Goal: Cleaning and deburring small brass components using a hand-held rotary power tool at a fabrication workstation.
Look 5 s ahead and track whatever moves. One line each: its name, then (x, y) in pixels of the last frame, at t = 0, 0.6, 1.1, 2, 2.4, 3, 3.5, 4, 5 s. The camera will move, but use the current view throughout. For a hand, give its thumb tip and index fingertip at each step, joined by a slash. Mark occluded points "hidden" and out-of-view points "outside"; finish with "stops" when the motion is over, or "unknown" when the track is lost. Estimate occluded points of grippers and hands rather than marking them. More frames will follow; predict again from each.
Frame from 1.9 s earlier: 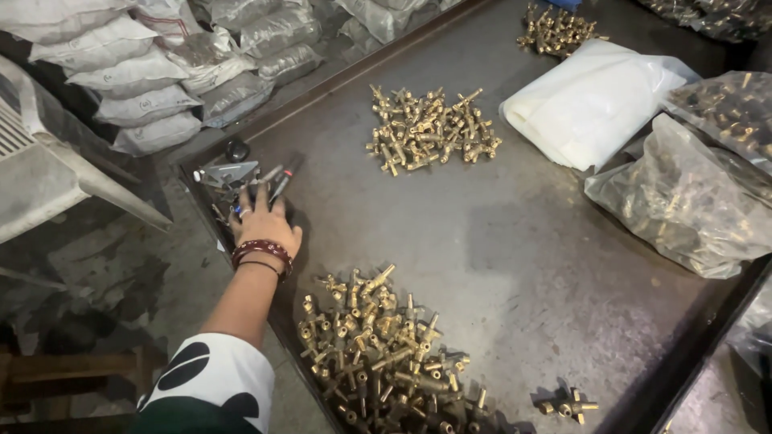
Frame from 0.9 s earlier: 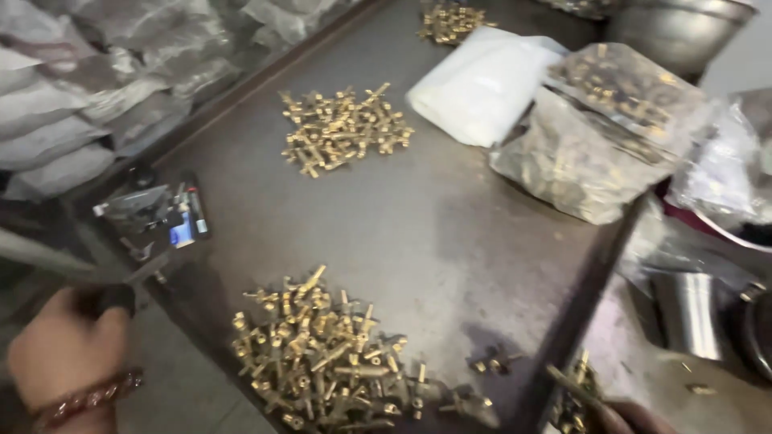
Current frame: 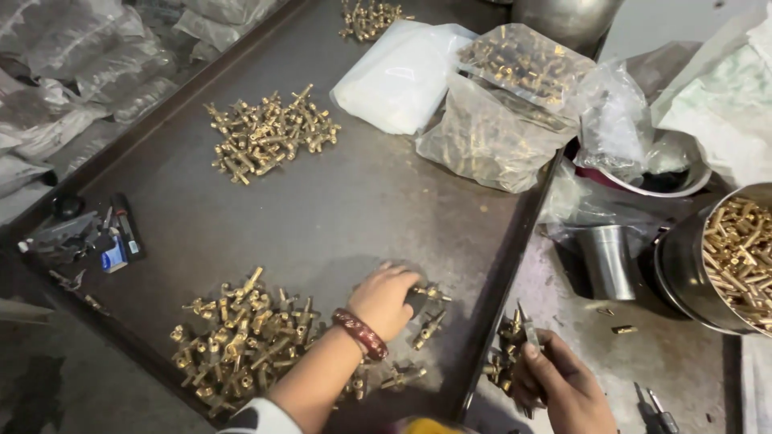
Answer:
black grip pad: (414, 300) (511, 365) outside (610, 422) (615, 423) (617, 428) (617, 424) (615, 424) (620, 429)
thin metal hand tool: (528, 328) (562, 377) (600, 410) outside outside outside outside outside outside
brass valve fitting: (431, 293) (539, 378) outside outside outside outside outside hidden hidden
left hand: (407, 305)/(421, 284) (514, 366)/(523, 353) outside/(636, 404) (604, 426)/(612, 414) (613, 429)/(617, 422) (616, 430)/(615, 425) (618, 427)/(615, 421) (615, 428)/(615, 420) (606, 430)/(609, 417)
right hand: (530, 349)/(518, 338) (558, 393)/(537, 388) outside/(615, 429) outside outside outside outside outside outside

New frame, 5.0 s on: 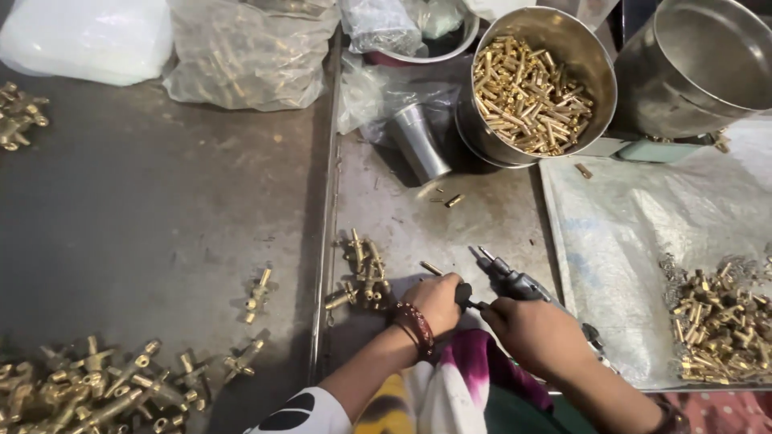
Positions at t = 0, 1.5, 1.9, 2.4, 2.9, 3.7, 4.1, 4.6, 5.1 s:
black grip pad: (463, 294) (465, 286) (465, 286) (465, 288) (463, 286) (461, 282) (464, 286) (463, 288) (453, 274)
thin metal hand tool: (480, 306) (476, 301) (479, 297) (475, 299) (470, 294) (479, 300) (483, 303) (474, 293) (466, 284)
left hand: (452, 300)/(454, 288) (460, 295)/(461, 291) (459, 297)/(462, 282) (461, 295)/(464, 285) (459, 295)/(461, 293) (457, 288)/(457, 285) (460, 294)/(460, 286) (461, 292)/(462, 293) (452, 283)/(454, 280)
right hand: (484, 313)/(498, 320) (488, 313)/(500, 325) (485, 304)/(506, 316) (483, 305)/(505, 317) (480, 302)/(498, 309) (504, 353)/(490, 325) (492, 307)/(510, 315) (487, 301)/(492, 307) (487, 305)/(494, 304)

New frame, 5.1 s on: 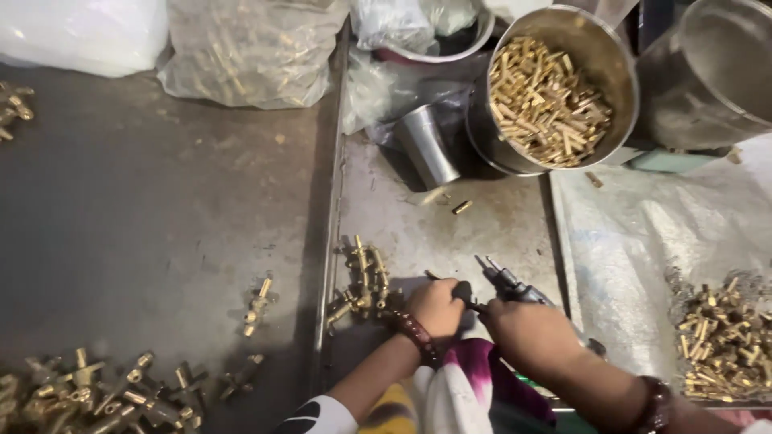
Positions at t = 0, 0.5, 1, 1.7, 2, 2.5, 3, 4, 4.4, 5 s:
black grip pad: (462, 292) (447, 313) outside outside outside (444, 418) (448, 408) (436, 327) (438, 332) (443, 326)
thin metal hand tool: (480, 309) (514, 421) (514, 421) (514, 421) (514, 421) (514, 421) (514, 421) (504, 356) (472, 380) (471, 372)
brass valve fitting: hidden (478, 325) (503, 426) outside outside (475, 433) (471, 420) (440, 351) hidden hidden
left hand: (461, 302)/(463, 298) (446, 329)/(475, 320) outside/(502, 421) outside/(497, 421) outside/(479, 431) outside/(462, 419) (441, 430)/(457, 400) (434, 333)/(426, 332) (432, 336)/(423, 336) (437, 330)/(430, 326)
right hand: (498, 326)/(505, 325) (510, 337)/(500, 321) (515, 413)/(491, 417) (515, 415)/outside (496, 432)/outside (492, 426)/outside (483, 423)/(468, 402) (506, 358)/(502, 344) (485, 386)/(486, 362) (490, 367)/(492, 356)

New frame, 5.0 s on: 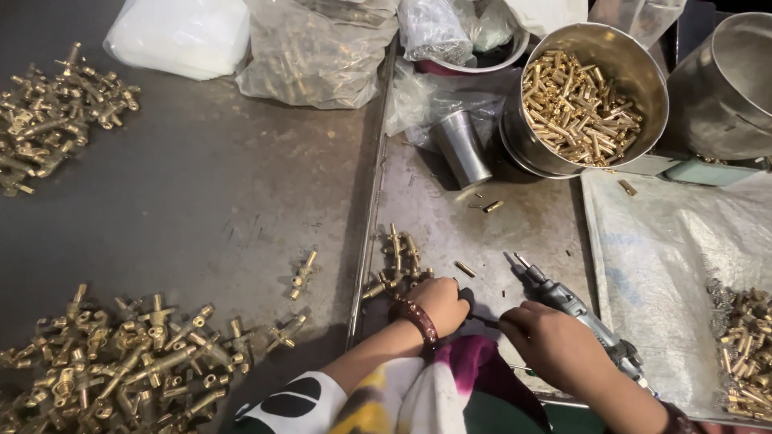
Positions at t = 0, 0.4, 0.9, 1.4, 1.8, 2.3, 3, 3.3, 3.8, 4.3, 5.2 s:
black grip pad: (466, 299) (485, 286) stops
thin metal hand tool: (487, 322) (508, 312) (504, 294) (499, 291) (497, 296) (495, 298) (503, 298) (499, 298) (496, 296) (495, 300) (505, 300)
left hand: (460, 301)/(454, 299) (480, 288)/(471, 288) (477, 286)/(471, 281) (480, 289)/(472, 284) (482, 293)/(472, 289) (479, 294)/(470, 287) (477, 289)/(473, 285) (480, 292)/(473, 287) (481, 292)/(476, 288) (481, 297)/(476, 293) (480, 290)/(475, 287)
right hand: (506, 329)/(509, 321) (515, 327)/(525, 326) (510, 307)/(523, 305) (502, 304)/(517, 301) (505, 313)/(518, 308) (518, 320)/(515, 311) (514, 308)/(518, 318) (508, 310)/(518, 306) (501, 307)/(514, 304) (516, 314)/(519, 310) (522, 314)/(526, 317)

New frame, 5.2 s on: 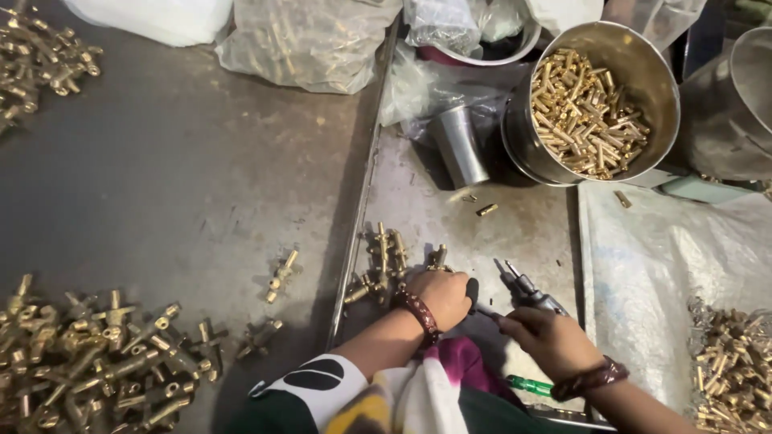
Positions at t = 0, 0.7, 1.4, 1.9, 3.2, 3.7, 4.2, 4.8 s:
black grip pad: (472, 291) (471, 293) (471, 289) (449, 270) (472, 399) (460, 385) (435, 382) (434, 382)
thin metal hand tool: (489, 312) (479, 313) (478, 311) (503, 302) (492, 335) stops
brass valve fitting: hidden hidden hidden (451, 295) (505, 392) (488, 396) (467, 383) (459, 387)
left hand: (464, 298)/(459, 293) (464, 300)/(458, 297) (464, 300)/(459, 294) (447, 274)/(443, 276) (458, 413)/(486, 374) (457, 393)/(471, 362) (422, 399)/(447, 361) (435, 385)/(443, 363)
right hand: (504, 326)/(508, 328) (482, 321)/(500, 322) (483, 322)/(493, 320) (513, 322)/(516, 305) (514, 368)/(493, 393) (503, 382)/(496, 415) (488, 383)/(466, 382) (465, 398)/(458, 379)

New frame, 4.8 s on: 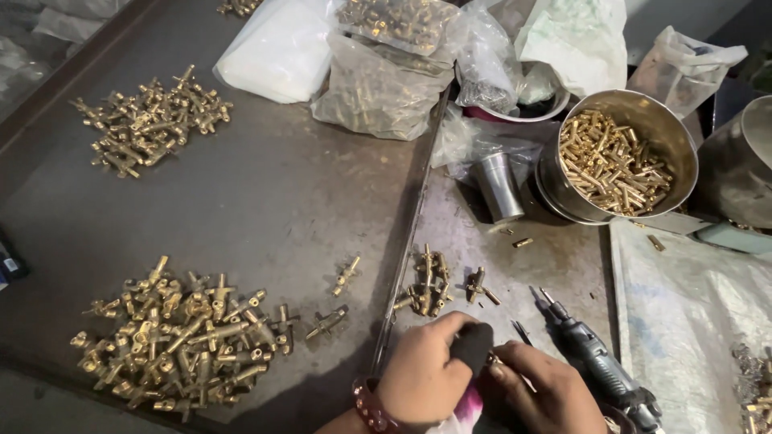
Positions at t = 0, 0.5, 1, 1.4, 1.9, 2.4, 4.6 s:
black grip pad: (472, 345) (466, 338) (480, 353) (478, 355) (474, 352) (466, 345) (437, 346)
brass valve fitting: (492, 358) (489, 348) (504, 362) (505, 365) (502, 361) (493, 358) (447, 311)
left hand: (473, 346)/(480, 331) (465, 340)/(475, 341) (472, 359)/(483, 330) (465, 361)/(484, 333) (467, 358)/(480, 332) (461, 352)/(475, 330) (449, 338)/(459, 284)
right hand: (497, 375)/(491, 361) (503, 360)/(498, 352) (518, 349)/(512, 384) (519, 350)/(512, 383) (518, 351)/(518, 388) (514, 354)/(507, 387) unknown

